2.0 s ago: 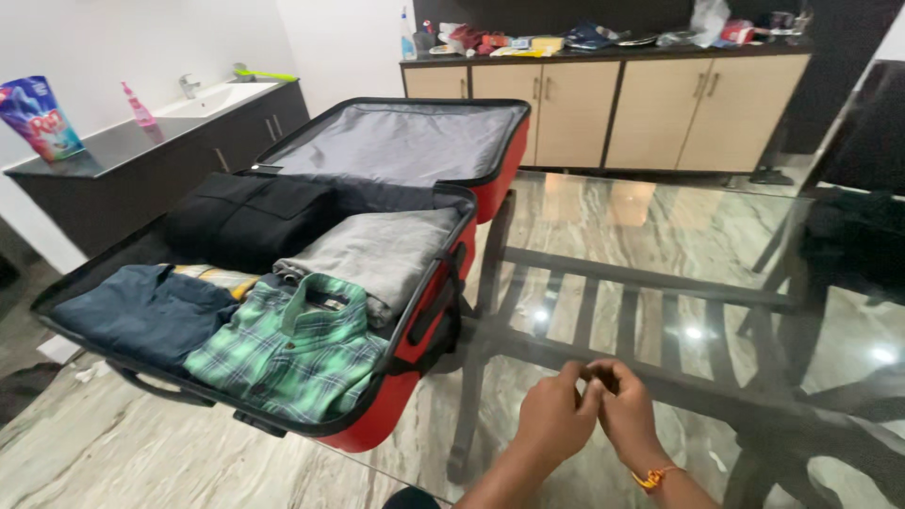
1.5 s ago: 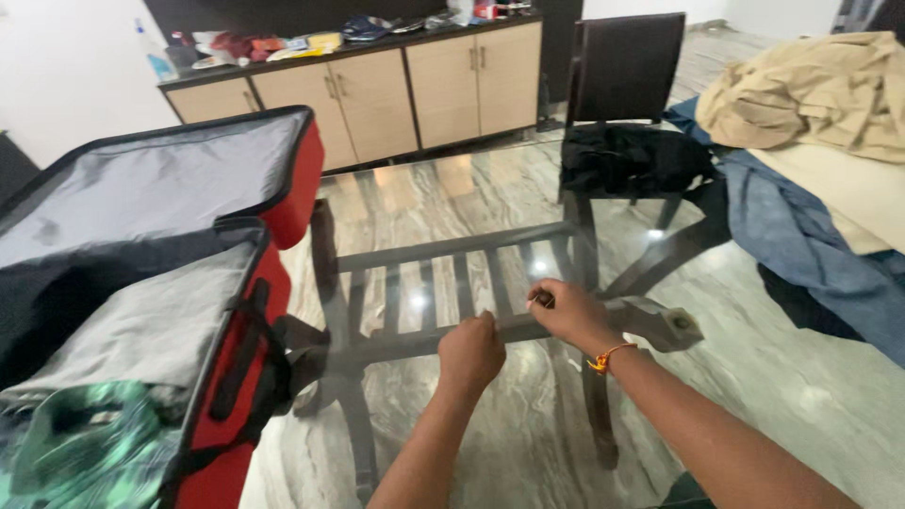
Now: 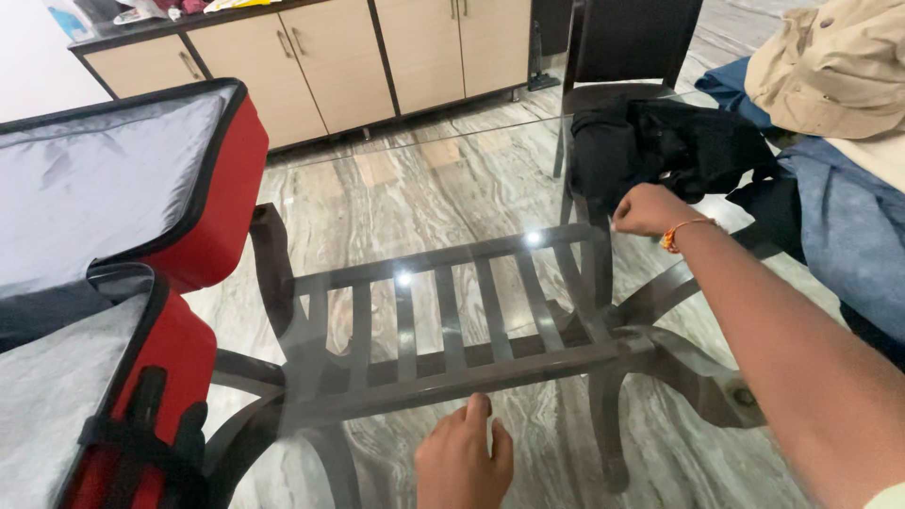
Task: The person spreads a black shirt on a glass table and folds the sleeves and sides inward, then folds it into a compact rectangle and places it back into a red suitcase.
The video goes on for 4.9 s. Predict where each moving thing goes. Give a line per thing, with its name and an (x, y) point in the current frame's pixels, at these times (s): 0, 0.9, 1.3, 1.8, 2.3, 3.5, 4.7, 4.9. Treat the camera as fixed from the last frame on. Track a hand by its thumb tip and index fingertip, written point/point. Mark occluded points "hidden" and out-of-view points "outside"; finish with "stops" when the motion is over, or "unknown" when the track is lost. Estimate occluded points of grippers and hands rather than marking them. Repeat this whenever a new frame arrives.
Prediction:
black long-sleeved shirt: (665, 153) (652, 260) (613, 283) (610, 311) (618, 355) (552, 392) (594, 456) (588, 412)
left hand: (495, 426)/(483, 401) (542, 444)/(541, 415) (517, 428)/(512, 401) (461, 424)/(481, 440) (478, 493)/(408, 398) (242, 465)/(220, 466) outside outside
right hand: (618, 226)/(621, 220) (571, 465)/(555, 459) (582, 451)/(589, 405) (599, 426)/(600, 350) (671, 389)/(589, 392) (816, 318)/(856, 333) (732, 462)/(719, 415) (835, 351)/(860, 326)

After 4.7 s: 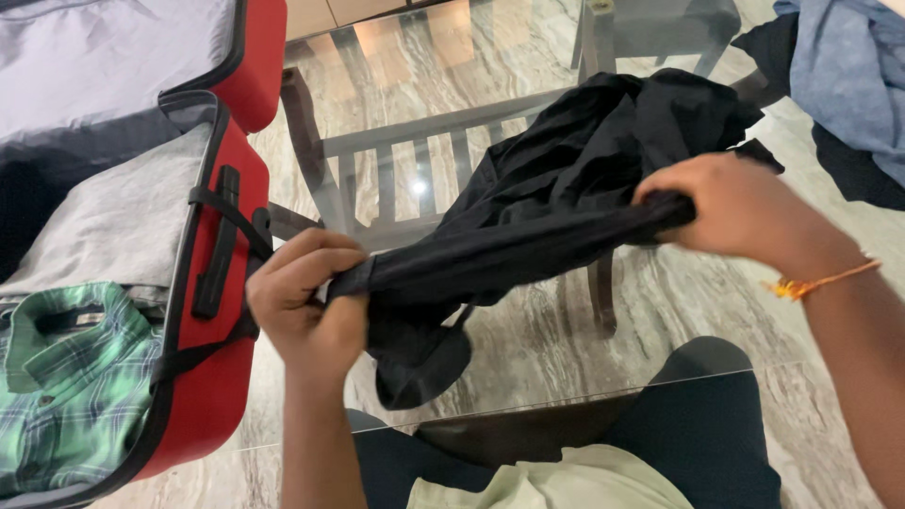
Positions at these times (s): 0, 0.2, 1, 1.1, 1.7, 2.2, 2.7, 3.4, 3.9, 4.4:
black long-sleeved shirt: (544, 212) (547, 200) (533, 229) (526, 241) (552, 183) (564, 244) (535, 146) (500, 68) (490, 71) (489, 62)
left hand: (355, 274)/(361, 253) (338, 250)/(332, 240) (402, 320)/(373, 214) (359, 332)/(335, 223) (376, 320)/(339, 228) (445, 372)/(444, 309) (388, 221)/(410, 182) (374, 113)/(391, 90) (383, 115)/(391, 82) (369, 164)/(343, 129)
right hand: (657, 237)/(653, 206) (751, 150)/(772, 125) (570, 272)/(554, 265) (598, 209)/(575, 175) (759, 89)/(766, 65) (657, 301)/(608, 252) (598, 189)/(574, 149) (570, 86)/(553, 55) (571, 73)/(568, 63) (615, 78)/(608, 65)

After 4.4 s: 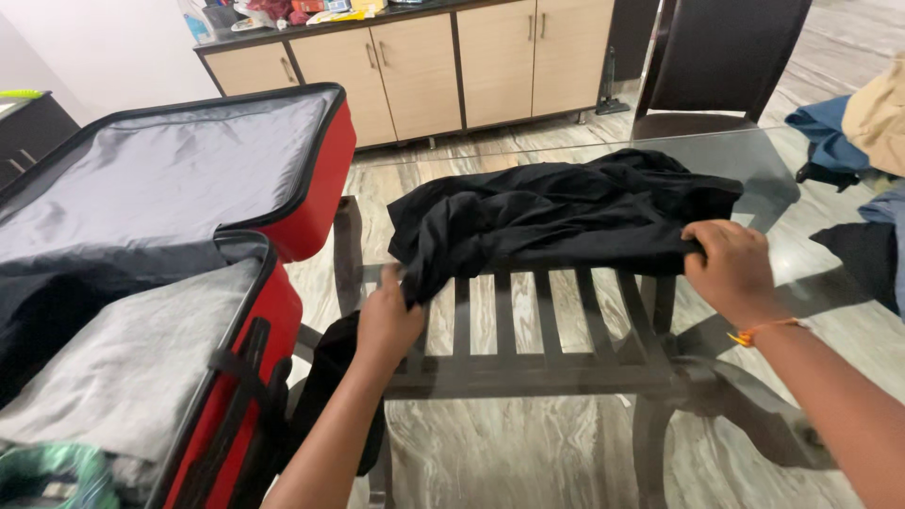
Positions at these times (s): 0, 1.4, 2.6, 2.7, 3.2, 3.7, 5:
black long-sleeved shirt: (559, 219) (594, 349) (604, 381) (604, 386) (584, 374) (581, 384) (576, 387)
left hand: (414, 302)/(394, 263) outside/(358, 501) outside/(386, 489) outside/(360, 506) (452, 406)/(440, 360) (438, 418)/(422, 370) (433, 424)/(419, 377)
right hand: (697, 252)/(689, 237) (866, 438)/(881, 433) outside outside (774, 379)/(790, 348) (816, 331)/(842, 338) (727, 266)/(752, 285)

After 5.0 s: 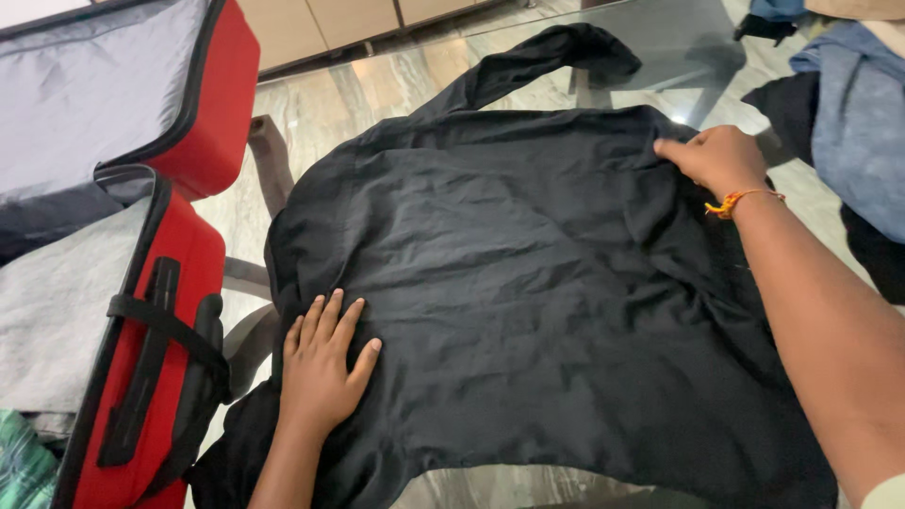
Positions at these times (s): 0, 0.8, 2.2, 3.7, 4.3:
black long-sleeved shirt: (516, 290) (525, 294) (524, 278) (524, 316) (502, 254)
left hand: (374, 343)/(356, 301) (370, 344)/(349, 300) (385, 331)/(363, 285) (359, 315)/(346, 284) (353, 243)/(328, 205)
right hand: (665, 150)/(689, 167) (594, 251)/(583, 208) (703, 292)/(747, 257) (647, 230)/(669, 198) (583, 171)/(595, 131)

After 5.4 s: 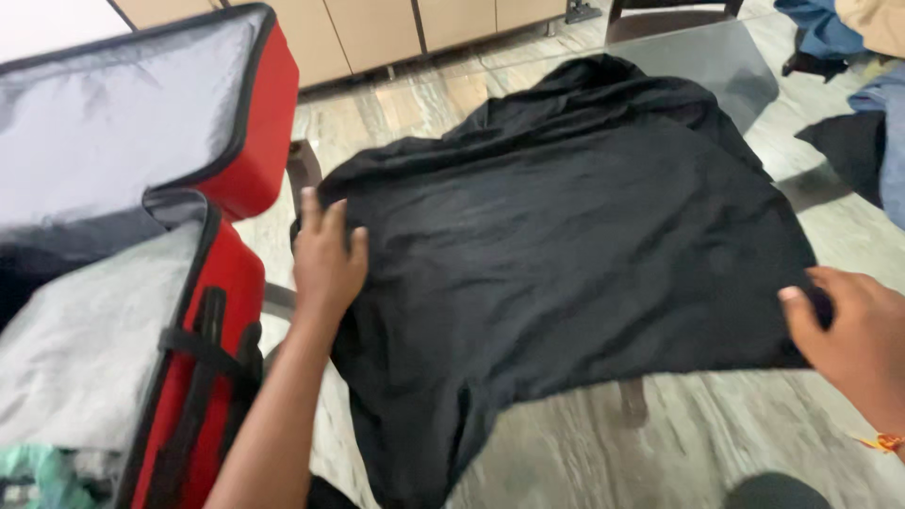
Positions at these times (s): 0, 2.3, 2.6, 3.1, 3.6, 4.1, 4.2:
black long-sleeved shirt: (552, 254) hidden (563, 262) (602, 313) stops
left hand: (361, 229)/(339, 197) outside (351, 498)/(349, 478) (440, 477)/(433, 456) (514, 398)/(486, 334) (440, 394)/(397, 343) (443, 397)/(400, 345)

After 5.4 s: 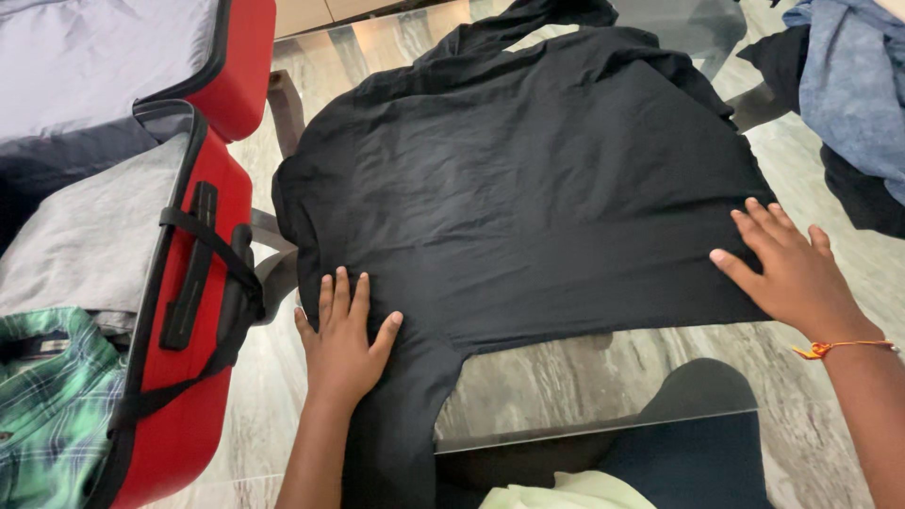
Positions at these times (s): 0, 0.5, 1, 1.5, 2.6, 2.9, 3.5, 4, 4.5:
black long-sleeved shirt: (509, 205) (525, 193) (542, 252) (527, 211) (527, 203) (527, 203) (534, 203) (529, 199) (521, 200)
left hand: (392, 313)/(358, 275) (368, 381)/(361, 356) (333, 421)/(337, 413) (342, 270)/(340, 266) (522, 293)/(509, 242) stops
right hand: (725, 255)/(744, 219) (778, 306)/(783, 283) (858, 315)/(845, 324) (755, 199)/(757, 195) (610, 279)/(614, 219) (695, 249)/(707, 191) (783, 156)/(782, 156) (761, 135)/(772, 138) (666, 161)/(662, 156)

